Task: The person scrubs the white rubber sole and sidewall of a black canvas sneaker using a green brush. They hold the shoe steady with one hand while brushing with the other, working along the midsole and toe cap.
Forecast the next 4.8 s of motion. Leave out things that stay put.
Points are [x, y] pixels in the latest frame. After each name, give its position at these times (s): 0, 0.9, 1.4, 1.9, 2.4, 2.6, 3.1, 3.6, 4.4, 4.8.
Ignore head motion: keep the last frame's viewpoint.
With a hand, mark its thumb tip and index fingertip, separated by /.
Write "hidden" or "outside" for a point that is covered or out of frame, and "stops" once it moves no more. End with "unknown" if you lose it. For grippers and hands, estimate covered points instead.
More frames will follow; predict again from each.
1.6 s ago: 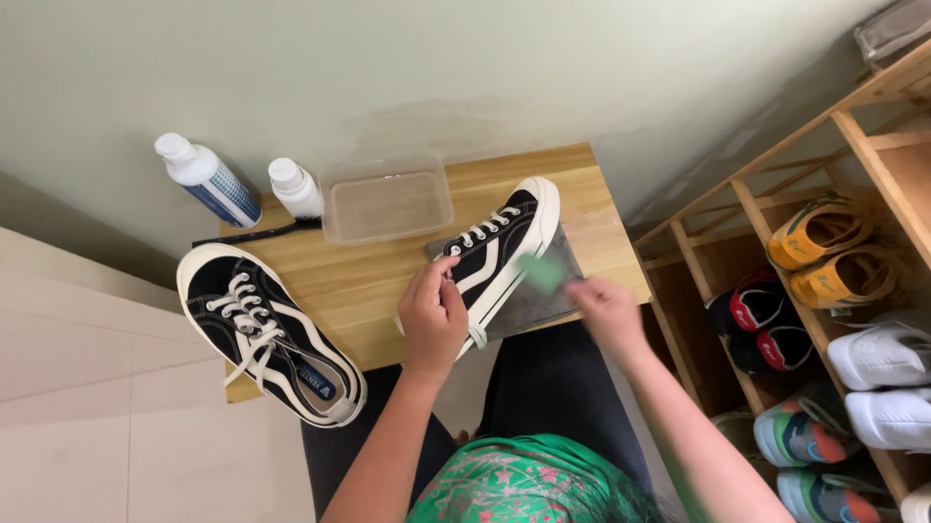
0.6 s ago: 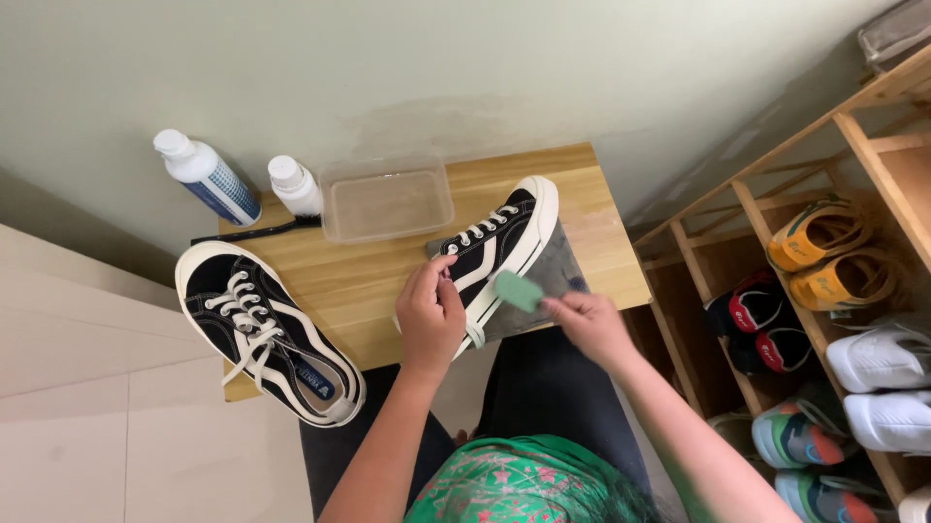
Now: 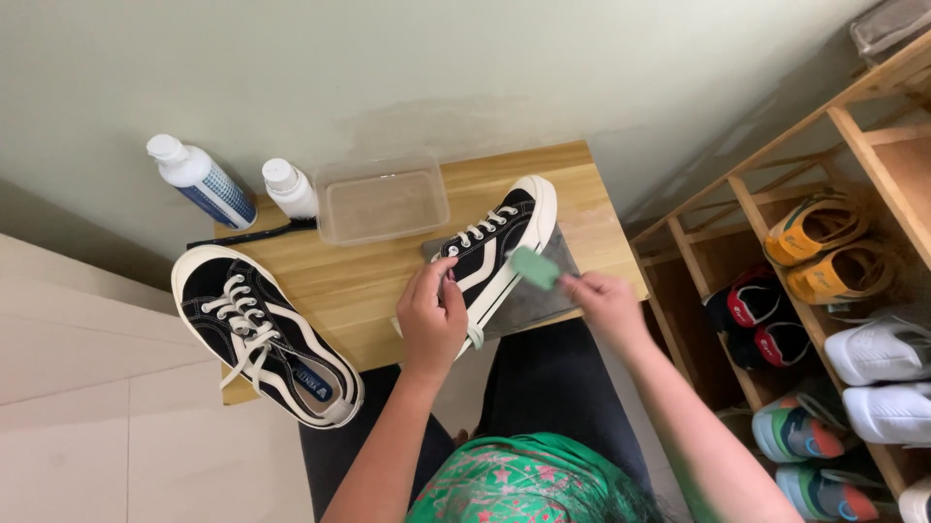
black canvas sneaker: [484, 259] [484, 260] [487, 264] [480, 273] [479, 271] [481, 268] [478, 267] [474, 267] [496, 246] [501, 245]
green scrub brush: [548, 275] [543, 266] [525, 292] [524, 288] [526, 291] [524, 290] [525, 307] [511, 315] [558, 265] [544, 301]
left hand: [443, 279]/[458, 260] [440, 278]/[457, 258] [441, 296]/[452, 266] [390, 321]/[382, 278] [411, 311]/[422, 283] [443, 314]/[441, 300] [435, 300]/[437, 307] [424, 297]/[429, 302] [457, 270]/[457, 282] [467, 276]/[466, 291]
right hand: [560, 279]/[570, 303] [558, 275]/[570, 300] [539, 297]/[556, 318] [537, 295]/[552, 317] [537, 296]/[554, 322] [538, 296]/[551, 321] [540, 310]/[557, 327] [523, 320]/[537, 340] [569, 270]/[575, 291] [554, 302]/[566, 314]

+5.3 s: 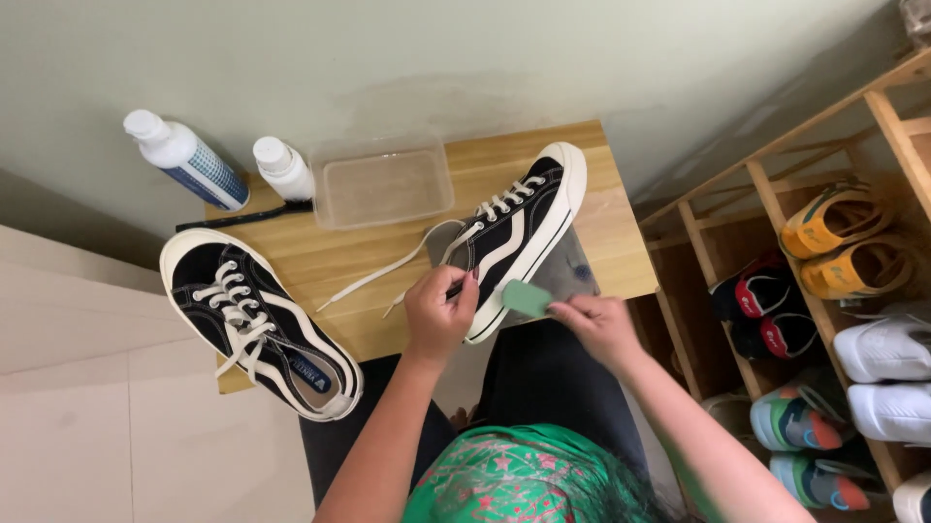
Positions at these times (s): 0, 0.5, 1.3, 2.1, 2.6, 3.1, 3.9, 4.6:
black canvas sneaker: [512, 237] [512, 240] [521, 243] [512, 240] [518, 239] [531, 244] [528, 242] [522, 242]
green scrub brush: [543, 305] [547, 306] [544, 315] [542, 304] [550, 291] [557, 299] [555, 274] [565, 250]
left hand: [471, 274]/[469, 286] [470, 274]/[469, 288] [484, 282]/[480, 295] [469, 274]/[469, 287] [474, 277]/[473, 290] [488, 286]/[484, 301] stops
right hand: [551, 303]/[565, 322] [556, 312]/[578, 334] [553, 314]/[569, 337] [553, 309]/[571, 330] [563, 295]/[579, 317] [571, 304]/[585, 324] [570, 278]/[582, 303] [572, 264]/[588, 291]

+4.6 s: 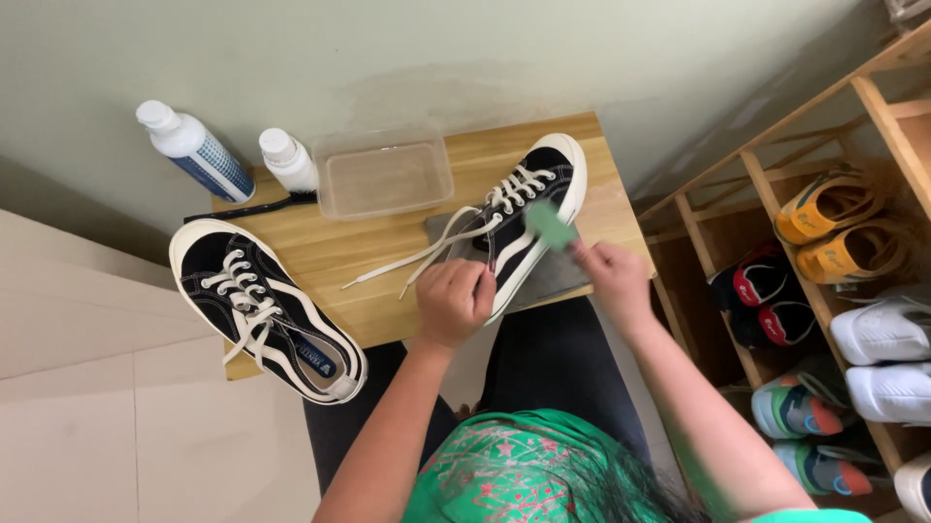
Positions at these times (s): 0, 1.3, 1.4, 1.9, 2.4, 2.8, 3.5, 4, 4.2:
black canvas sneaker: [521, 222] [527, 221] [524, 222] [524, 225] [517, 223] [504, 216] [509, 215] [499, 215] [501, 212]
green scrub brush: [563, 235] [607, 200] [584, 216] [557, 237] [553, 236] [524, 260] [544, 236] [552, 244] [549, 254]
left hand: [484, 266]/[481, 285] [491, 266]/[485, 286] [488, 265]/[482, 284] [487, 264]/[480, 285] [468, 257]/[471, 252] [448, 258]/[449, 242] [464, 260]/[460, 243] [450, 249]/[441, 233] [451, 245]/[442, 228]
right hand: [571, 249]/[586, 275] [621, 208]/[629, 229] [599, 227]/[607, 247] [569, 251]/[575, 272] [560, 247]/[563, 273] [536, 264]/[548, 289] [554, 250]/[562, 275] [561, 256]/[568, 277] [549, 268]/[561, 286]

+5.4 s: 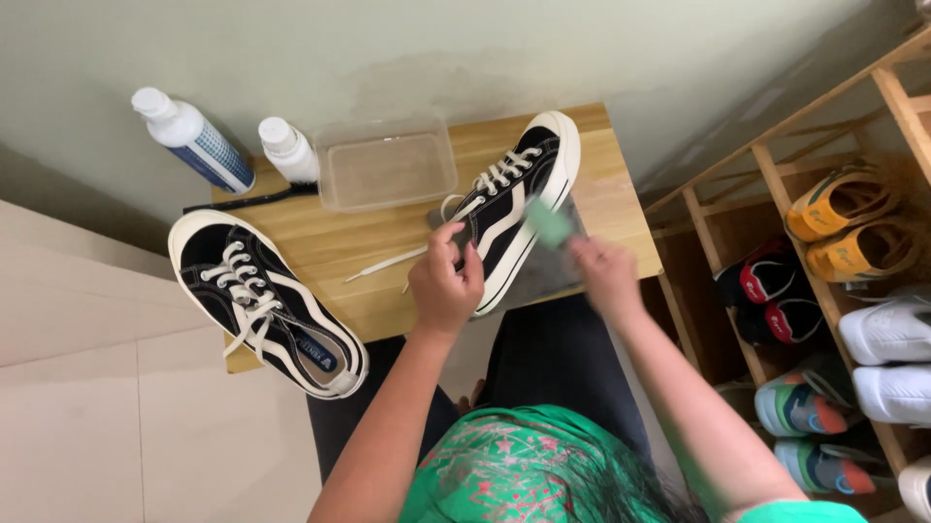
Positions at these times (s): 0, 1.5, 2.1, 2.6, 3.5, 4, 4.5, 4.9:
green scrub brush: [560, 232] [544, 270] [562, 253] [569, 255] [562, 263] [563, 241] [571, 227] [548, 254]
left hand: [466, 249]/[462, 227] [457, 247]/[454, 225] [460, 247]/[459, 228] [487, 257]/[487, 244] [492, 261]/[494, 249] [478, 257]/[478, 243] [471, 252]/[474, 235] [479, 256]/[479, 239]
right hand: [569, 244]/[578, 266] [558, 276]/[570, 295] [574, 263]/[581, 286] [583, 262]/[592, 288] [577, 273]/[590, 298] [569, 256]/[584, 281] [582, 237]/[596, 265] [563, 261]/[583, 286]

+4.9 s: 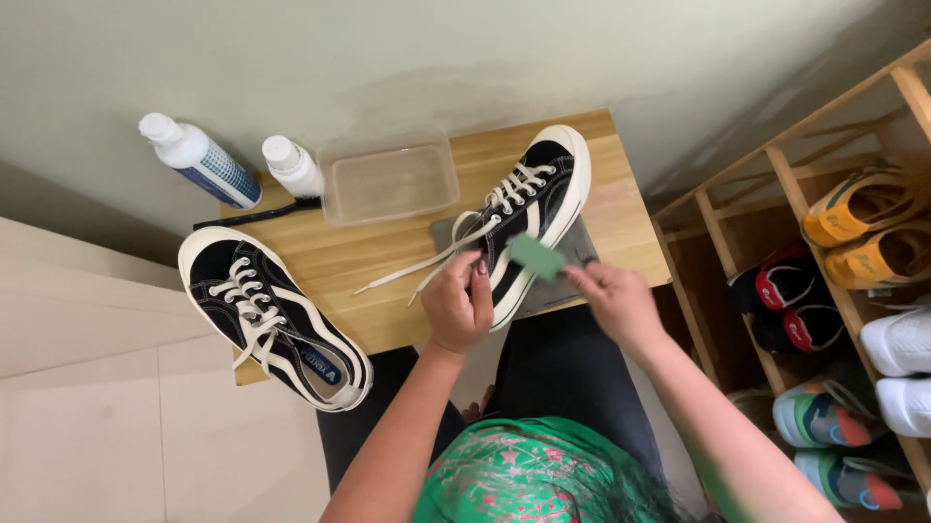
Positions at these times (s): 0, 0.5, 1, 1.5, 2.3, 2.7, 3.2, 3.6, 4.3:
black canvas sneaker: [525, 221] [534, 227] [531, 229] [536, 232] [531, 225] [519, 221] [508, 220] stops
green scrub brush: [551, 264] [587, 229] [614, 214] [610, 215] [587, 245] [541, 284] [545, 275] [566, 243] [559, 229]
left hand: [479, 269]/[479, 253] [504, 283]/[507, 267] [499, 280]/[501, 263] [510, 284]/[516, 267] [490, 275]/[493, 258] [463, 263]/[464, 242] [452, 256]/[452, 235] stops
right hand: [567, 272]/[588, 297] [599, 241]/[616, 266] [623, 221]/[639, 254] [610, 230]/[623, 259] [598, 255]/[611, 283] [554, 290]/[569, 311] [556, 283]/[566, 298] [573, 254]/[586, 279] [566, 237]/[573, 258]

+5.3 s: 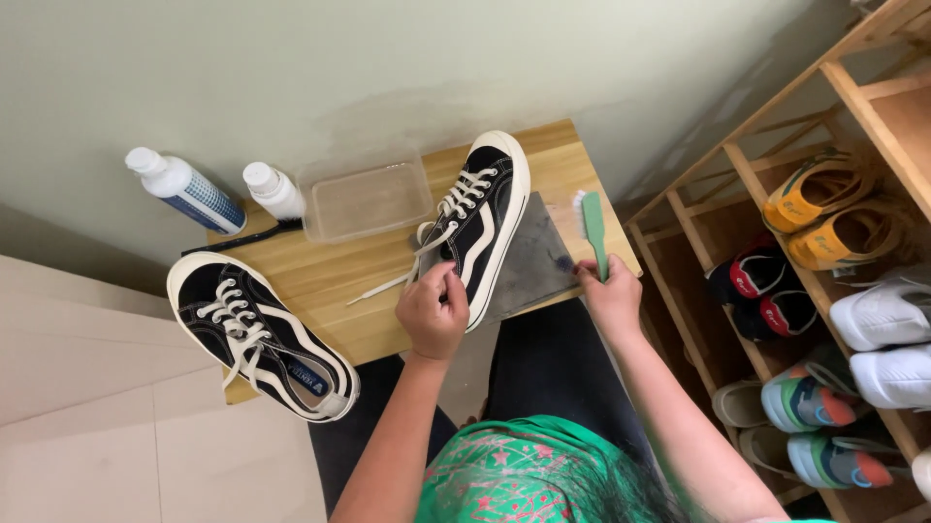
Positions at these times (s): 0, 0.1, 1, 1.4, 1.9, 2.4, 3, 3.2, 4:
black canvas sneaker: [474, 228] [478, 228] [494, 234] [492, 234] [491, 234] [472, 229] [469, 231] [474, 231] [476, 228]
green scrub brush: [595, 234] [592, 232] [551, 213] [534, 229] [558, 224] [589, 202] [570, 214] [547, 228] [597, 217]
gray cloth: [525, 261] [525, 261] [518, 265] [514, 267] [514, 272] [509, 269] [508, 270] [502, 274] [513, 263]
left hand: [445, 272]/[451, 262] [456, 274]/[460, 264] [501, 288]/[503, 300] [500, 289]/[502, 303] [494, 287]/[497, 289] [440, 268]/[443, 268] [435, 269]/[438, 266] [442, 269]/[445, 269] [447, 270]/[450, 268]
right hand: [577, 271]/[582, 267] [570, 273]/[579, 270] [534, 254]/[538, 257] [539, 267]/[541, 269] [532, 267]/[542, 265] [554, 252]/[567, 255] [546, 265]/[551, 261] [522, 278]/[533, 275] [562, 271]/[583, 271]

